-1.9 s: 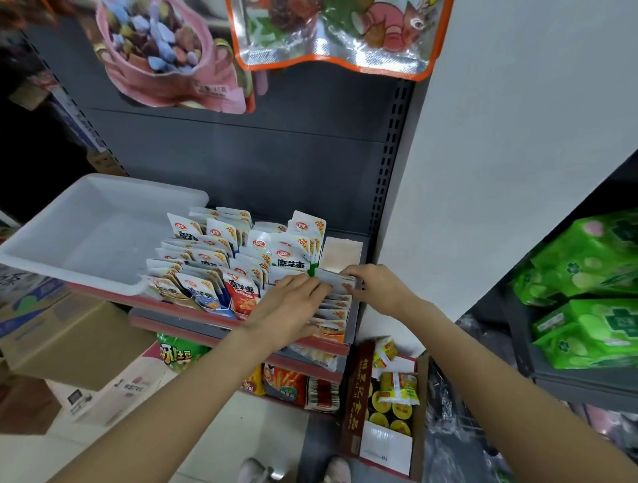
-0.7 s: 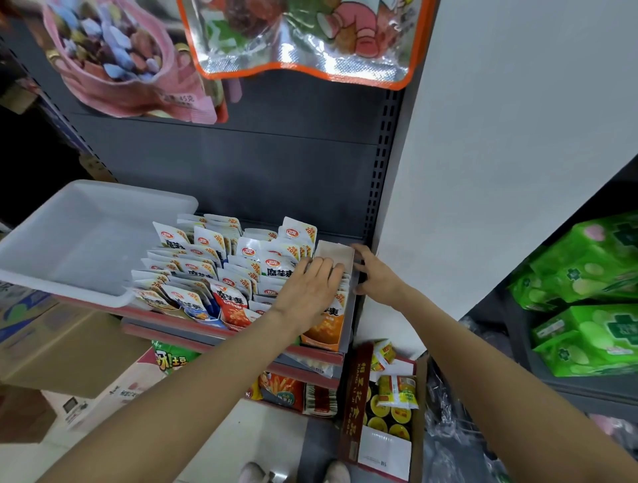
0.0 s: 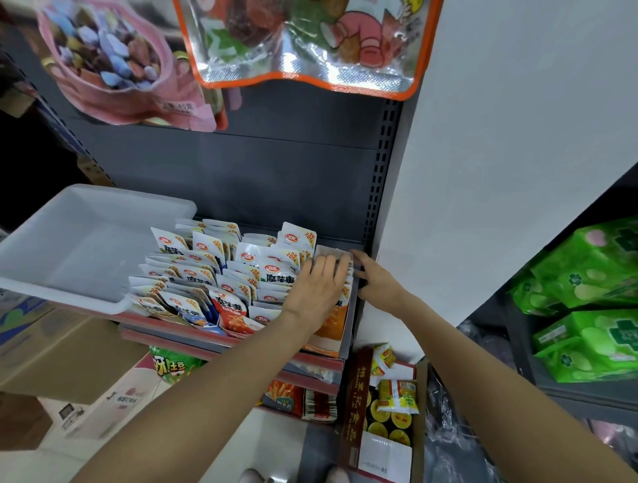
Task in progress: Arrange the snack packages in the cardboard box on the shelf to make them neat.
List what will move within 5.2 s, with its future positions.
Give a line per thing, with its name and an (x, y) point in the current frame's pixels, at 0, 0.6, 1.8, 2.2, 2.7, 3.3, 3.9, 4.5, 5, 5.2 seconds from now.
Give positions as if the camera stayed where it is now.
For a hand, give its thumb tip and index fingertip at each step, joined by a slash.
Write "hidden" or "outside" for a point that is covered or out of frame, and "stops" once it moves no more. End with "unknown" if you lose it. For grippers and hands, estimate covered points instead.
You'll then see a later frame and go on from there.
bunch of green and white snack packets: (280, 275) (280, 275) (280, 275) (280, 275) (280, 275) (280, 275) (280, 275) (285, 295) (273, 290) (273, 293)
left hand: (325, 295)/(341, 250) (322, 289)/(348, 240) (300, 295)/(342, 260) (300, 302)/(334, 262) (320, 293)/(338, 245) (311, 295)/(342, 252) (308, 288)/(327, 252) (291, 269)/(305, 238) (264, 276)/(270, 221) (273, 267)/(278, 233)
right hand: (352, 291)/(350, 251) (352, 308)/(344, 256) (345, 281)/(357, 244) (343, 249)/(353, 239) (351, 265)/(351, 250) (353, 290)/(352, 259) (333, 316)/(358, 272) (332, 287)/(357, 250) (298, 246)/(287, 241) (300, 245)/(287, 247)

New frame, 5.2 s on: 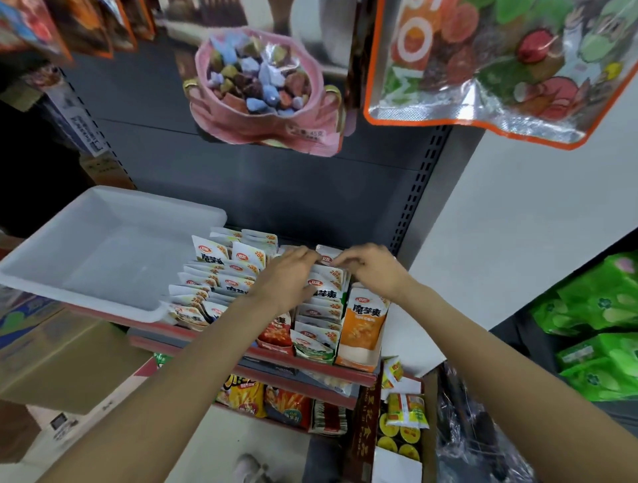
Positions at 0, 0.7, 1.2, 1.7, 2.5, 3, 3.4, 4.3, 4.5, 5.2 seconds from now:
left hand: (318, 280)/(323, 247) (320, 272)/(336, 251) (307, 284)/(328, 269) (299, 287)/(327, 275) (298, 290)/(327, 278) (299, 291)/(325, 278) (301, 293)/(325, 278) (305, 287)/(329, 255) (307, 286)/(330, 250) (311, 276)/(334, 252)
right hand: (347, 260)/(332, 261) (351, 254)/(337, 263) (351, 255)/(333, 254) (350, 255)/(344, 256) (356, 281)/(348, 272) (348, 269)/(342, 271) (346, 266)/(337, 261) (347, 263)/(341, 263) (354, 259)/(344, 261) (361, 258)/(346, 250)

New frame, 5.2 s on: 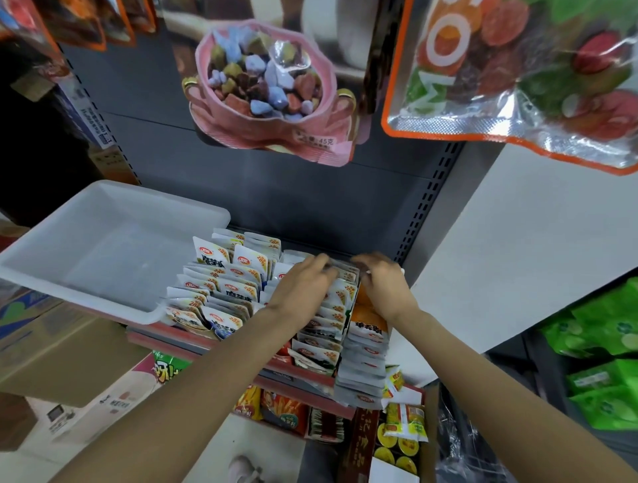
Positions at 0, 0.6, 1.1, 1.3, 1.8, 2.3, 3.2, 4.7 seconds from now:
left hand: (314, 284)/(339, 260) (305, 291)/(347, 263) (308, 299)/(344, 272) (305, 308)/(334, 299) (309, 320)/(329, 306) (321, 326)/(329, 305) (312, 327)/(325, 316) (323, 324)/(320, 319)
right hand: (367, 268)/(352, 258) (365, 288)/(348, 249) (377, 278)/(357, 266) (369, 281)/(352, 279) (340, 293)/(344, 287) (342, 314)/(332, 308) (343, 299)/(338, 292) (356, 292)/(347, 285)

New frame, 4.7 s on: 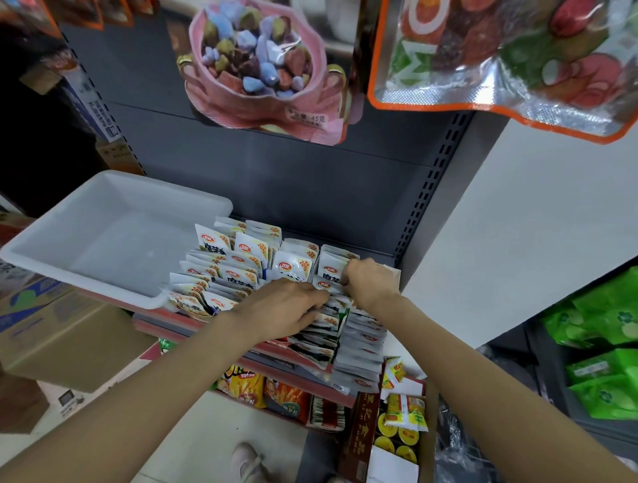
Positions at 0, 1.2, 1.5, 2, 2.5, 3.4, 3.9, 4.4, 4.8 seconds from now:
left hand: (322, 310)/(319, 305) (324, 307)/(329, 282) (325, 305)/(337, 280) (324, 304)/(338, 280) (322, 304)/(334, 282) (323, 297)/(324, 246) (313, 294)/(309, 265) (318, 302)/(328, 249) (311, 334)/(322, 296)
right hand: (355, 280)/(347, 273) (343, 290)/(339, 286) (350, 282)/(341, 272) (343, 286)/(337, 274) (342, 288)/(342, 272) (353, 277)/(357, 290) (359, 272)/(348, 265) (336, 307)/(341, 259) (354, 300)/(339, 265)

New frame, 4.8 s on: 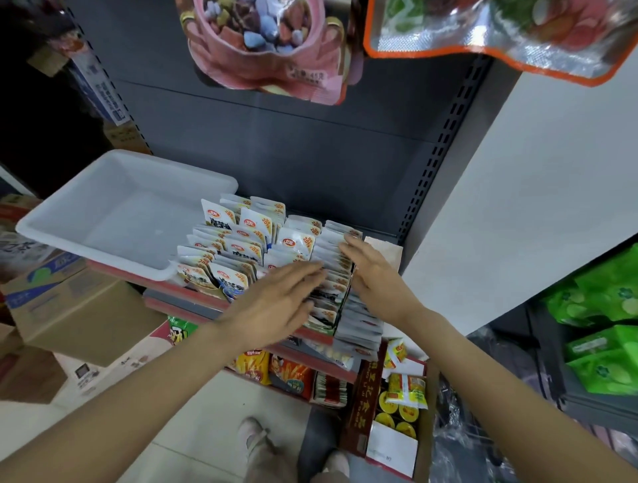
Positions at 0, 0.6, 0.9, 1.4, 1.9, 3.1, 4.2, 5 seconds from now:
bunch of orange and white snack packets: (361, 319) (361, 319) (361, 319) (368, 312) (373, 302) (378, 286) (367, 285) (365, 288)
left hand: (312, 302)/(323, 268) (336, 295)/(334, 247) (353, 249)/(343, 217) (384, 322)/(384, 271) (366, 280)/(379, 249) (370, 273)/(379, 211) (346, 258)/(345, 224) (355, 265)/(351, 230)
right hand: (355, 273)/(341, 239) (362, 282)/(355, 236) (365, 260)/(361, 222) (381, 289)/(372, 276) (412, 275)/(394, 246) (387, 272)/(404, 242) (373, 267)/(391, 223) (368, 277)/(391, 225)

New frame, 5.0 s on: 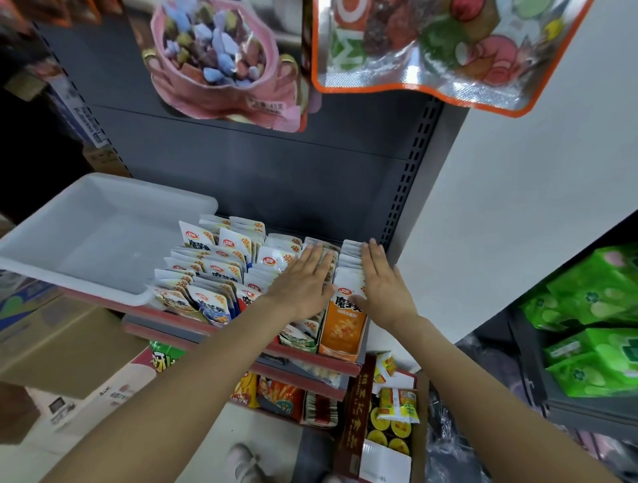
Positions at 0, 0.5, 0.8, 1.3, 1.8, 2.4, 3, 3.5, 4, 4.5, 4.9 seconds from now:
left hand: (334, 281)/(330, 246) (297, 309)/(301, 259) (248, 247)/(261, 229) (257, 260)/(274, 253) (240, 282)/(263, 266) (243, 290)/(258, 273) (237, 293)/(255, 284) (243, 315)/(263, 268) (255, 307)/(267, 257) (249, 297)/(267, 263) (252, 300)/(268, 265)
right hand: (348, 292)/(368, 240) (300, 320)/(315, 257) (295, 262)/(306, 235) (276, 268)/(263, 272) (285, 259)/(286, 257) (290, 273)/(267, 282) (280, 266)/(283, 255) (278, 259)/(272, 259) (283, 259)/(270, 262) (284, 253)/(284, 249) (276, 266)/(270, 270)

